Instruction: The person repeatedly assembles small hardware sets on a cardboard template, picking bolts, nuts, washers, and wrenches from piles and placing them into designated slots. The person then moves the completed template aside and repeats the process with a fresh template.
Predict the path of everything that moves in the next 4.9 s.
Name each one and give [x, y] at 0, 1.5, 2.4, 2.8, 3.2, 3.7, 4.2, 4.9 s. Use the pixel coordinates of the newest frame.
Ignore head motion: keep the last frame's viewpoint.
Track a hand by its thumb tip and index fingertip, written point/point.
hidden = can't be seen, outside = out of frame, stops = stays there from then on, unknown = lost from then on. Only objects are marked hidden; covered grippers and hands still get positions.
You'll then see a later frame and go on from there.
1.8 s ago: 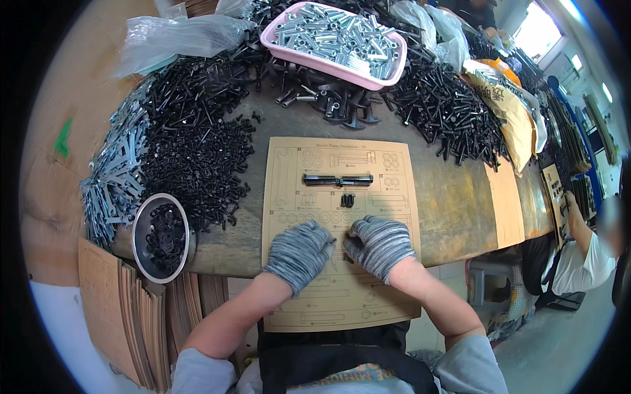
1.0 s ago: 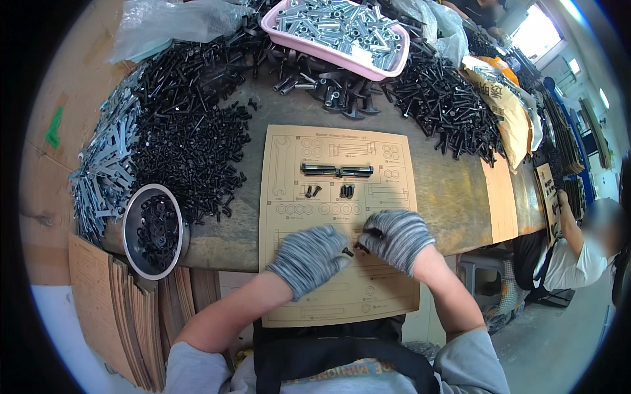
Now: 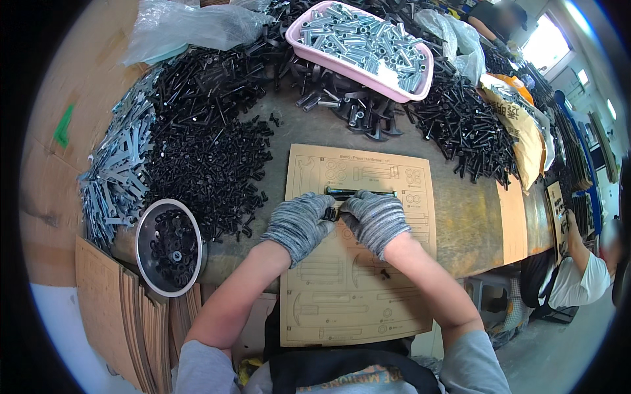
flat silver wrench: hidden hidden [114, 131] [325, 201] [396, 240] [359, 239] [379, 295] [324, 191]
left hand: [331, 224]/[328, 201] [136, 169]/[133, 162] [123, 147]/[125, 152] [325, 242]/[320, 227] [391, 242]/[392, 222] [361, 221]/[366, 224] [379, 275]/[389, 284] [295, 223]/[289, 205]
right hand: [349, 215]/[350, 210] [383, 277]/[381, 270] [309, 254]/[307, 242] [322, 220]/[318, 197] [390, 239]/[383, 226] [404, 274]/[396, 257] [407, 290]/[412, 254] [336, 163]/[334, 159]

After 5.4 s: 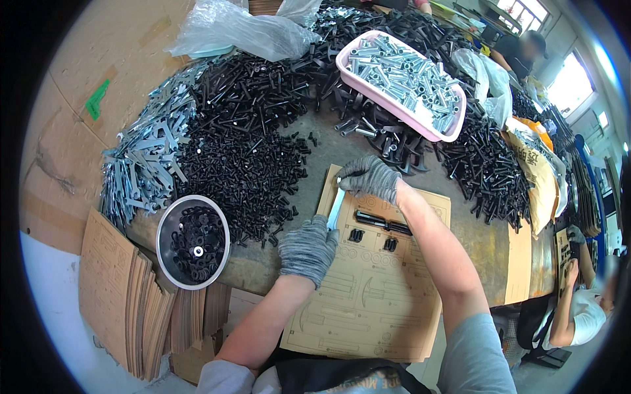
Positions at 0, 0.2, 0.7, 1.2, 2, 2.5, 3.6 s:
left hand: [332, 234]/[320, 225] [333, 235]/[321, 226] [338, 234]/[324, 227] [244, 139]/[244, 122] [248, 141]/[238, 135] [428, 260]/[418, 251] [406, 249]/[403, 245]
right hand: [341, 187]/[337, 180] [343, 188]/[341, 178] [349, 191]/[347, 184] [405, 232]/[407, 216] [452, 274]/[453, 262] [438, 267]/[440, 257] [430, 262]/[436, 253]

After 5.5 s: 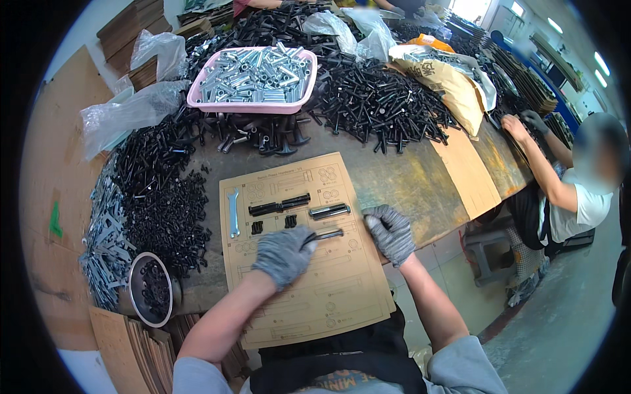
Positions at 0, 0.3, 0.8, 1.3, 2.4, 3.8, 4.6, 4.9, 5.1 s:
pink basket of silver sleeves: [252, 79] [252, 79] [252, 79] [252, 79] [252, 79] [252, 79] [229, 85] [203, 103] [199, 100]
left hand: [315, 241]/[310, 235] [320, 240]/[314, 232] [305, 300]/[303, 289] [276, 341]/[267, 323] [234, 279]/[233, 276] [226, 143]/[236, 146] [198, 94]/[203, 103] [164, 115]/[167, 122] [174, 129]/[181, 140]
right hand: [365, 224]/[363, 216] [357, 234]/[357, 222] [350, 256]/[351, 242] [308, 329]/[304, 322] [254, 153]/[247, 151] [316, 111]/[321, 112] [248, 85]/[257, 91] [195, 136]/[224, 122] [199, 141]/[218, 119]

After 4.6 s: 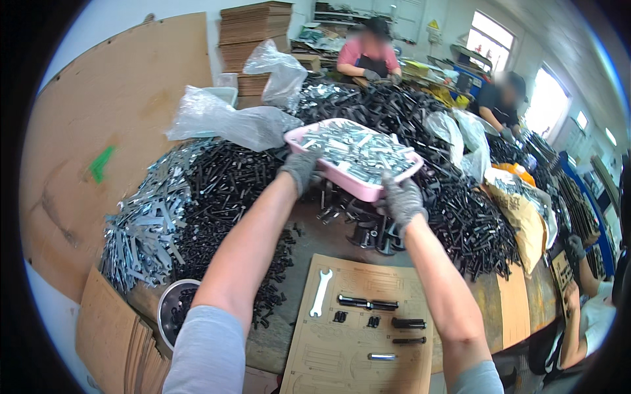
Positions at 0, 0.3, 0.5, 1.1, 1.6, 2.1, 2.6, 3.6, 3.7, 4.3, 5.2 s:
pink basket of silver sleeves: [354, 156] [319, 157] [318, 153] [305, 151] [307, 157] stops
black T-shaped anchor bolt: hidden hidden hidden hidden [402, 194] [423, 222] [429, 322] [374, 376] [376, 373] [379, 365] [379, 365]
black T-shaped anchor bolt: hidden hidden hidden hidden hidden [358, 216] [321, 244] [322, 391] stops
left hand: [321, 148]/[320, 159] [274, 146]/[274, 156] [281, 169]/[282, 183] [247, 161]/[250, 178] [275, 193]/[274, 216] [350, 216]/[351, 211] [306, 248]/[303, 243] outside/[302, 376] outside/[299, 378] outside/[298, 379] [266, 364]/[265, 361]
right hand: [382, 172]/[382, 179] [308, 194]/[337, 191] [307, 199]/[331, 185] [312, 193]/[309, 206] [406, 212]/[398, 204] [429, 224]/[429, 213] [428, 331]/[429, 308] [384, 388]/[389, 379] [406, 377]/[408, 367] outside/[356, 391] outside/[422, 393]

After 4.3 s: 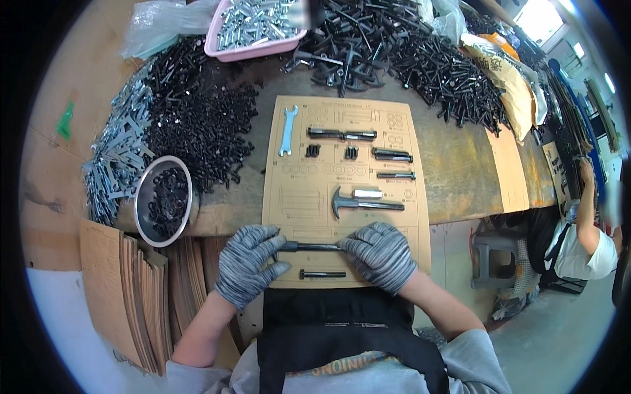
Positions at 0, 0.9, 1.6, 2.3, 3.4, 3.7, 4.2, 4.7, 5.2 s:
black washers: hidden hidden hidden [296, 112] [325, 110] [325, 110] [325, 110] [324, 113] [316, 117]
black washers: hidden hidden hidden hidden [165, 201] [159, 200] [312, 109] [313, 111] [311, 115]
left hand: [285, 269]/[279, 239] [247, 234]/[248, 233] [180, 211]/[174, 199] [302, 116]/[303, 114] [169, 203]/[170, 201] [160, 197]/[162, 197] [309, 107]/[306, 105] [309, 123]/[308, 118] [311, 123]/[311, 112]
right hand: [348, 255]/[346, 245] [417, 266]/[423, 252] [438, 265]/[444, 250] [421, 146]/[420, 134] [425, 150]/[421, 141] [426, 154]/[423, 146] [363, 123]/[362, 115] [330, 110]/[337, 109] [328, 119]/[329, 117]

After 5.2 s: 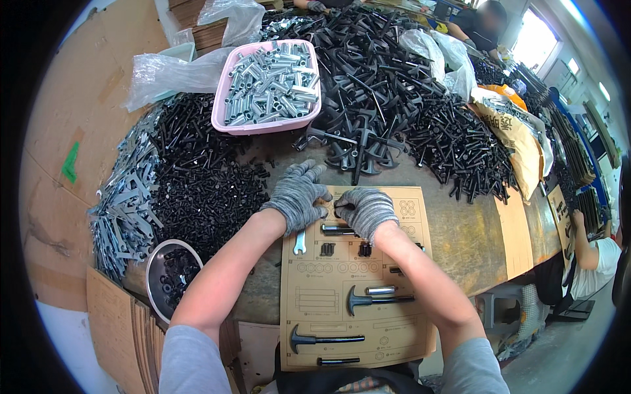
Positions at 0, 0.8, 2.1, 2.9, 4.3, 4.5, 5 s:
printed cardboard template: [355, 279] [355, 279] [374, 274] [504, 280] [518, 252] [532, 261] [545, 270]
printed cardboard template: hidden hidden hidden [367, 273] [367, 273] [367, 273] [354, 274]
black washers: [330, 206] [555, 243] stops
black washers: [417, 217] [554, 243] stops
left hand: [325, 211]/[325, 197] [282, 207]/[281, 195] [298, 305]/[293, 288] [461, 281]/[459, 274] [486, 272]/[485, 260] [343, 239]/[343, 221] [287, 261]/[278, 239]
right hand: [341, 207]/[343, 203] [432, 253]/[433, 247] [443, 297]/[442, 292] [525, 309]/[523, 307] [557, 280]/[558, 278] [558, 277]/[558, 270] [416, 310]/[430, 280]

